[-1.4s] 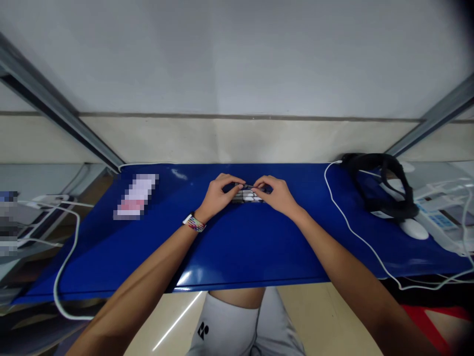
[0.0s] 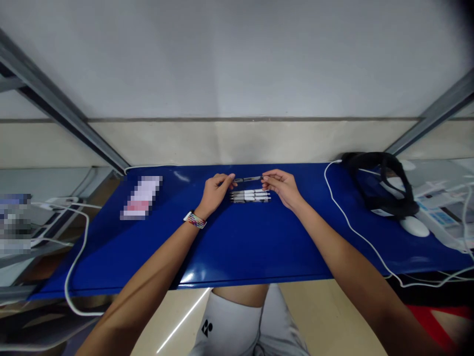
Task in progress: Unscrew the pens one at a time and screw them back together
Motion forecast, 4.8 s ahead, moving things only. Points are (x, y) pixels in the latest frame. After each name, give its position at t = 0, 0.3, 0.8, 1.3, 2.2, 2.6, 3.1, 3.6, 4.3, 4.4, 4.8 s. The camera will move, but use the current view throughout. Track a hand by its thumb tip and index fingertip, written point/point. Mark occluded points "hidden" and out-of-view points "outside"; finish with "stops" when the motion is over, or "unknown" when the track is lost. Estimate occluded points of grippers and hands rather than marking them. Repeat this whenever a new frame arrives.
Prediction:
left hand: (234, 175)/(236, 186) (235, 176)/(237, 183) (235, 178)/(234, 176) (231, 176)/(231, 174) stops
right hand: (263, 178)/(264, 176) (262, 177)/(263, 176) (264, 177)/(265, 176) (269, 173)/(269, 173) (274, 173)/(274, 172) stops

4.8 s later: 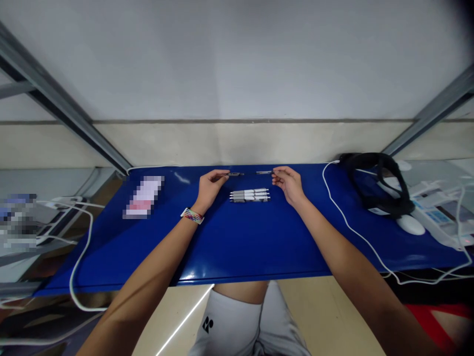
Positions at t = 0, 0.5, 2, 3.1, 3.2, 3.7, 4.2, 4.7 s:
left hand: (230, 177)/(229, 173) (230, 177)/(229, 173) (230, 177)/(229, 172) (230, 177)/(230, 173) (230, 177)/(230, 173) (230, 177)/(230, 173) (235, 177)/(236, 181) (236, 180)/(236, 178)
right hand: (274, 172)/(274, 171) (274, 171)/(275, 171) (274, 172)/(274, 171) (273, 172)/(274, 171) (273, 172)/(274, 171) (273, 172)/(274, 172) (265, 177)/(266, 175) (265, 177)/(265, 176)

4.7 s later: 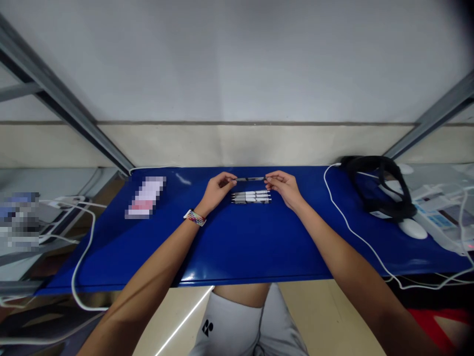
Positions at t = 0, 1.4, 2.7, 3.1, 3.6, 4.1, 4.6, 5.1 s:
right hand: (266, 178)/(267, 177) (265, 179)/(266, 178) (267, 179)/(267, 178) (268, 178)/(268, 178) (276, 172)/(262, 173) stops

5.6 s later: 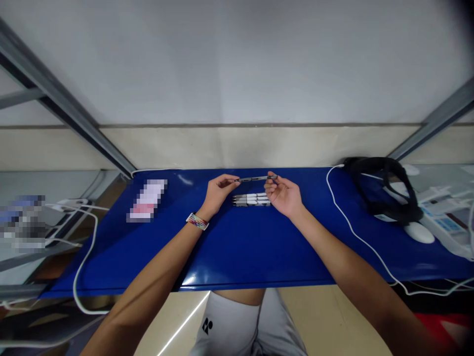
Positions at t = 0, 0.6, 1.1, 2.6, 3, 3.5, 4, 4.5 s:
black and clear pen: (256, 179) (255, 179) (256, 180) (258, 180) (257, 180) (254, 183) (252, 192) (253, 194)
left hand: (241, 183)/(239, 179) (240, 183)/(238, 179) (241, 183)/(239, 179) (241, 183)/(240, 180) (242, 183)/(240, 180) (240, 185)/(239, 181) (238, 190)/(241, 192) (237, 191)/(240, 194)
right hand: (275, 177)/(272, 173) (275, 178)/(272, 173) (276, 178)/(273, 173) (279, 176)/(273, 173) (278, 177)/(274, 173) (267, 181)/(265, 177) (266, 190)/(262, 191) (265, 190)/(262, 193)

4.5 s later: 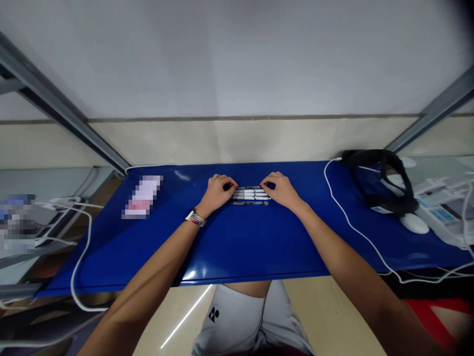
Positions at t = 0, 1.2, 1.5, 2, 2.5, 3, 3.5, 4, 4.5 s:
black and clear pen with gray grip: (250, 204) (250, 204) (250, 204) (250, 204) (245, 205) (247, 189) (250, 181) (247, 179) (244, 181)
left hand: (234, 187)/(238, 189) (234, 176)/(240, 182) (233, 177)/(240, 183) (231, 176)/(237, 182) (231, 175)/(236, 181) (247, 186)/(246, 189) (240, 181)/(241, 181) (237, 182)/(239, 178) (232, 173)/(233, 190)
right hand: (263, 185)/(260, 188) (261, 183)/(255, 184) (260, 184)/(253, 185) (249, 200)/(248, 203) (249, 206)/(248, 207) (253, 190)/(253, 191) (264, 173)/(265, 180) (263, 176)/(264, 176) (261, 178)/(262, 176)

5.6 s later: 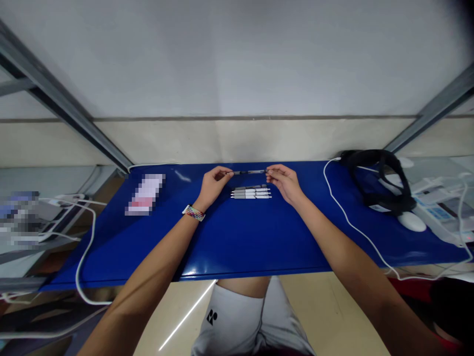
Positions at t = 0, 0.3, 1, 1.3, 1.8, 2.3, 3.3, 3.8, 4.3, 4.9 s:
right hand: (267, 172)/(268, 170) (274, 169)/(274, 168) (277, 170)/(276, 169) (278, 169)/(278, 168) (280, 170)/(279, 168) (279, 170)/(279, 169) (267, 173)/(267, 172) stops

